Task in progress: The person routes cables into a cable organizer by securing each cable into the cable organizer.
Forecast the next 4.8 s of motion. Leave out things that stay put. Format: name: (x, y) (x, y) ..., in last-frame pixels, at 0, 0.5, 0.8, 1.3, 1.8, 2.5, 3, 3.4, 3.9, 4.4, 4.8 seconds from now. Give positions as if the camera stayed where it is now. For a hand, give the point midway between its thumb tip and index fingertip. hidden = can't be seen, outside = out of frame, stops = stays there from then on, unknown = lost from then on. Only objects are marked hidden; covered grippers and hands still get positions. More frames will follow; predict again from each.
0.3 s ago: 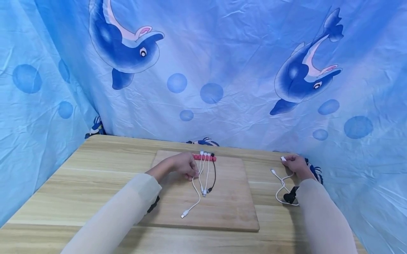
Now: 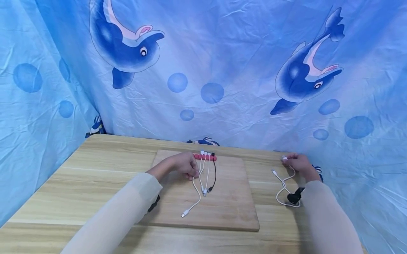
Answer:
white knotted USB cable: (284, 184) (282, 187) (280, 188) (277, 185) (269, 171) (245, 152) (218, 150) (212, 153) (210, 165) (197, 172) (193, 177)
left hand: (193, 178) (193, 178) (193, 178) (192, 176) (193, 173) (206, 165) (211, 149) (208, 150) (207, 162) (193, 168) (189, 174)
right hand: (283, 162) (281, 159) (280, 156) (277, 149) (273, 135) (255, 112) (230, 111) (216, 110) (203, 113) (197, 124) (194, 134)

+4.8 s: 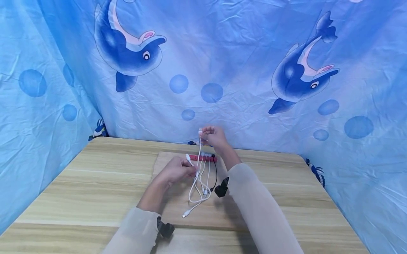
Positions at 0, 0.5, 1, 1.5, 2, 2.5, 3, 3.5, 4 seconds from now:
left hand: (193, 172) (194, 175) (192, 176) (191, 178) (189, 181) (188, 182) (188, 181) stops
right hand: (196, 133) (198, 141) (196, 145) (195, 147) stops

